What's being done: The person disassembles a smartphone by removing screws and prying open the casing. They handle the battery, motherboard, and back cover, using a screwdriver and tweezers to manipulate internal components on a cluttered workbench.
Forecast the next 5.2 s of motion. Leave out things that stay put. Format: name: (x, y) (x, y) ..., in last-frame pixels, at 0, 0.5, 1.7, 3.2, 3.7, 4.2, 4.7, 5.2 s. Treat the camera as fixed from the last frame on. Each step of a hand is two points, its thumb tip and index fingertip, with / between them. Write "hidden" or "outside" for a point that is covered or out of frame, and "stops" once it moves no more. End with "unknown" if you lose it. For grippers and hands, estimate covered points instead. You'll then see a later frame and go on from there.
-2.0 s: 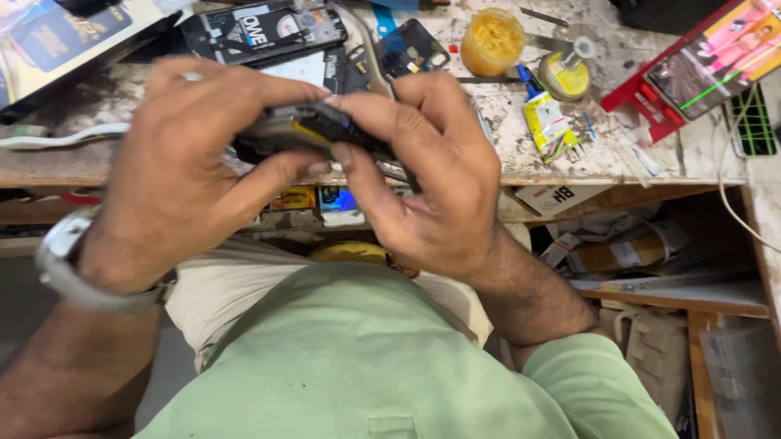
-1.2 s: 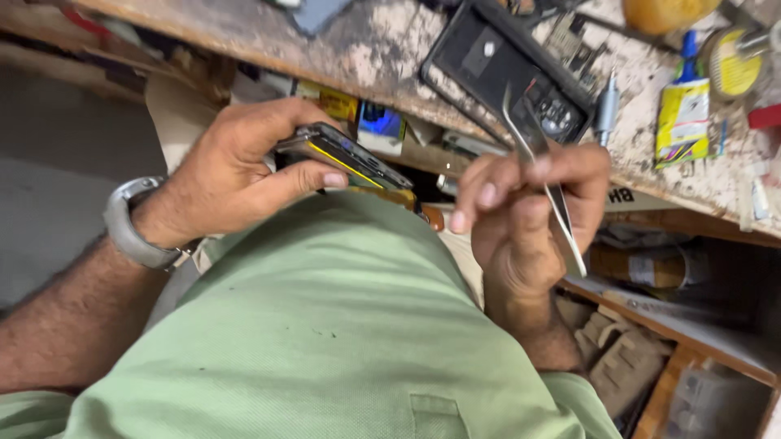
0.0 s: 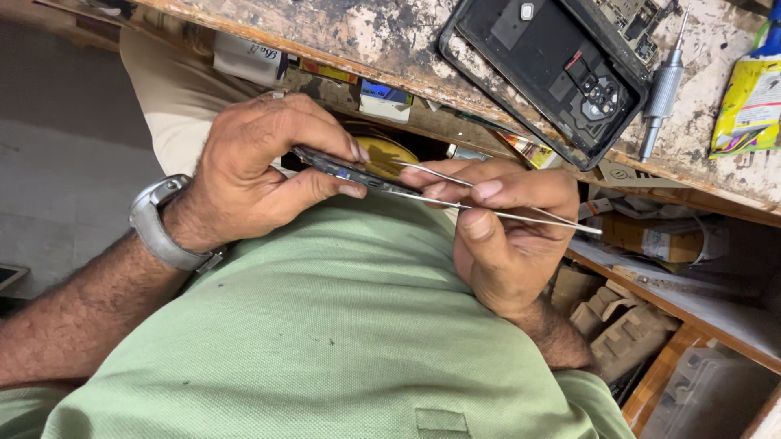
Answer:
opened smartphone with exposed battery: (350, 174) (354, 180) (357, 193) (363, 196) (367, 199) (367, 202) (372, 204) (372, 210)
curved metal tweezers: (500, 202) (503, 221) (465, 189) (484, 224) (491, 236) (497, 234) (497, 231) (474, 200)
left hand: (351, 185)/(342, 153) (360, 184)/(348, 157) (362, 208)/(350, 178) (375, 213)/(359, 176) (376, 216)/(360, 180) (374, 214)/(359, 185) (371, 210)/(362, 184) (376, 221)/(363, 189)
right hand: (473, 216)/(490, 188) (472, 223)/(490, 203) (469, 201)/(473, 195) (451, 236)/(474, 218) (461, 244)/(483, 225) (475, 246)/(493, 228) (463, 235)/(481, 222) (469, 211)/(473, 201)

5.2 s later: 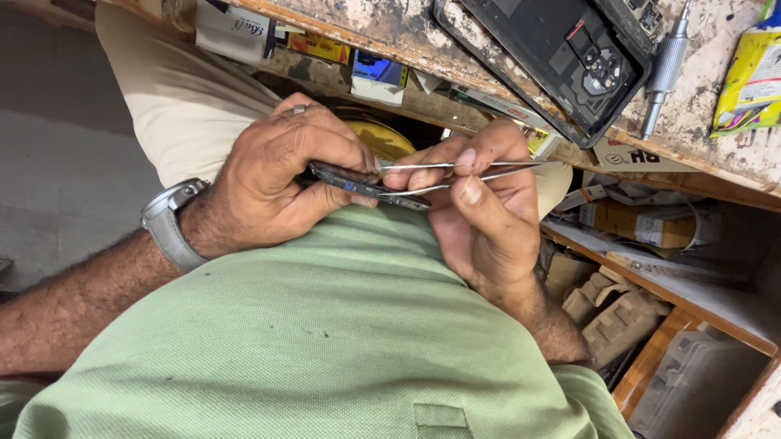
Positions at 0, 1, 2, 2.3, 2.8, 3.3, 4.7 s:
curved metal tweezers: (470, 173) (480, 222) (513, 226) (510, 215) (497, 209) (504, 211) (505, 217)
right hand: (465, 184)/(469, 175) (443, 240)/(468, 222) (496, 238)/(515, 207) (482, 229)/(500, 197) (461, 219)/(482, 193) (488, 226)/(501, 201) (485, 233)/(501, 205)

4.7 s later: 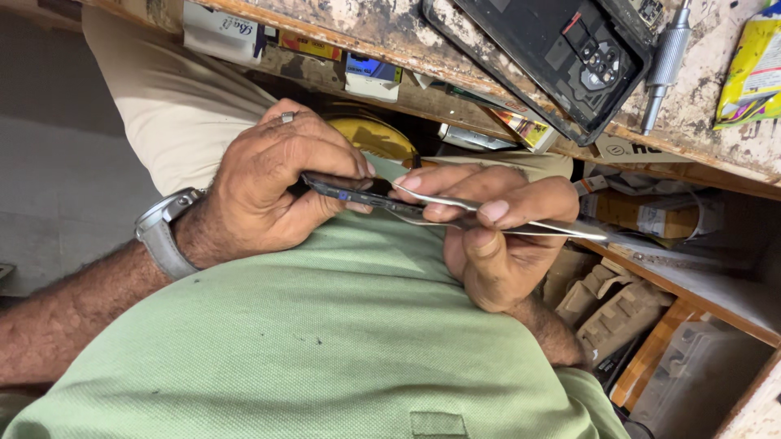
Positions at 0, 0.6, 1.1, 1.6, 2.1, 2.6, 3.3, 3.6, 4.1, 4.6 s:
opened smartphone with exposed battery: (358, 193) (357, 189) (356, 186) (359, 189) (367, 185) (362, 182) (362, 186) (364, 185) (366, 180) (358, 167)
curved metal tweezers: (500, 219) (497, 207) (502, 221) (498, 217) (513, 210) (513, 203) (514, 194) (510, 187) (503, 146) (504, 134)
left hand: (358, 193)/(350, 174) (358, 191)/(349, 168) (354, 189)/(345, 167) (351, 186)/(345, 166) (359, 180)/(351, 164) (356, 180)/(350, 159) (343, 185)/(347, 165) (344, 180)/(345, 164) (327, 175)/(342, 158) (358, 182)/(337, 153)
right hand: (479, 236)/(496, 207) (474, 223)/(486, 193) (476, 232)/(493, 207) (459, 222)/(480, 203) (473, 201)/(499, 186) (480, 203)/(502, 181) (494, 212)/(511, 182) (486, 209)/(500, 178) (483, 180)/(501, 155) (507, 155)/(511, 127)

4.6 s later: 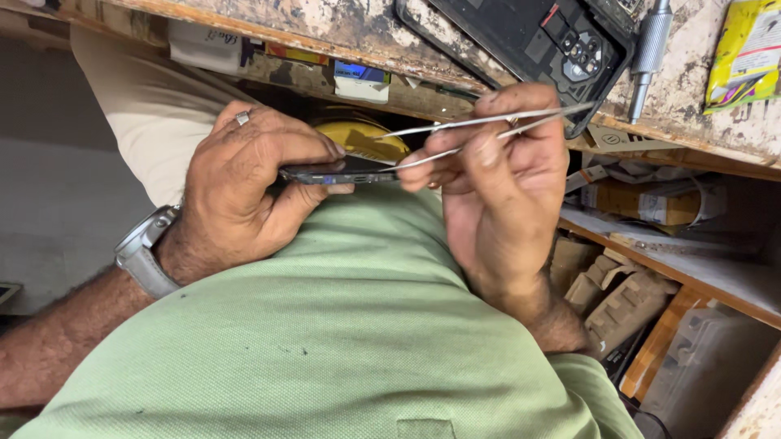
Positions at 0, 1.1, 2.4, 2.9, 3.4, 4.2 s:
opened smartphone with exposed battery: (342, 172) (344, 173) (305, 103) (307, 109) (306, 92) (312, 71)
curved metal tweezers: (486, 132) (495, 163) (469, 88) (451, 89) (482, 84) (478, 173)
left hand: (344, 186)/(321, 159) (342, 184)/(321, 157) (335, 134)/(335, 116) (317, 140)/(325, 122) (341, 138)/(347, 100) (325, 115)/(329, 80)
right hand: (488, 153)/(493, 124) (466, 168)/(496, 142) (462, 102)/(483, 79) (470, 94)/(466, 70) (515, 85)/(501, 84) (450, 159)/(522, 154)

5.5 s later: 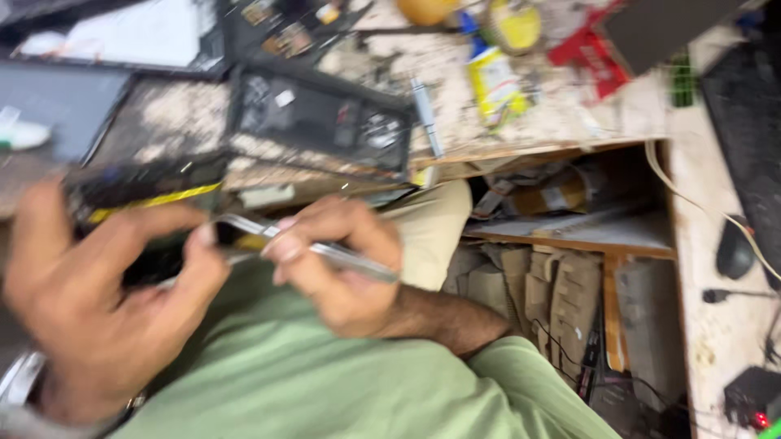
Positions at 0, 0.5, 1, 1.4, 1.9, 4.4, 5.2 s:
opened smartphone with exposed battery: (146, 232) (119, 228) (147, 193) (151, 191) (148, 141) (205, 238) (48, 247)
curved metal tweezers: (311, 248) (298, 256) (503, 109) (450, 75) (429, 79) stops
left hand: (205, 236)/(189, 217) (184, 243)/(166, 233) (139, 197)/(129, 139) (147, 187)/(5, 41) (118, 153)/outside (174, 272)/(180, 229) (24, 253)/(25, 204)
right hand: (291, 245)/(300, 236) (268, 257)/(291, 241) (473, 93)/(475, 84) (471, 91)/(437, 64) (296, 244)/(306, 155) unknown

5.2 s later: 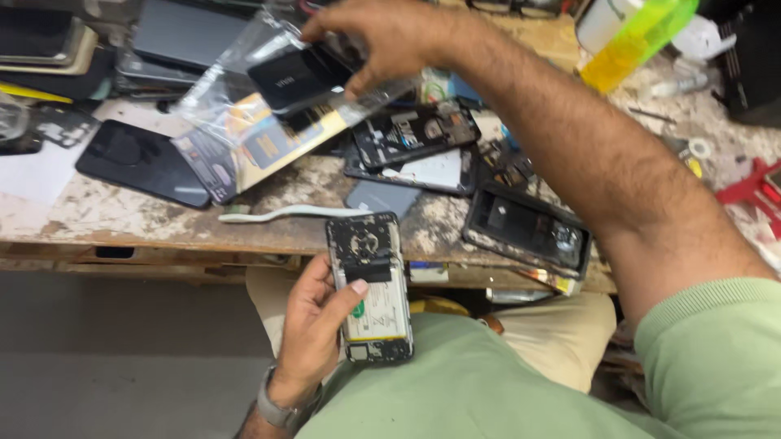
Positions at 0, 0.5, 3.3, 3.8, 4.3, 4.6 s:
opened smartphone with exposed battery: (370, 288) (373, 286) (404, 282) (403, 288) (403, 293) (414, 282)
glossy black Vivo back cover: (305, 76) (318, 90) (428, 161) stops
left hand: (361, 288)/(364, 262) (364, 284)/(367, 256) (394, 295)/(380, 260) unknown
right hand: (353, 101)/(306, 35) (364, 106)/(315, 48) (693, 241)/(772, 193) unknown

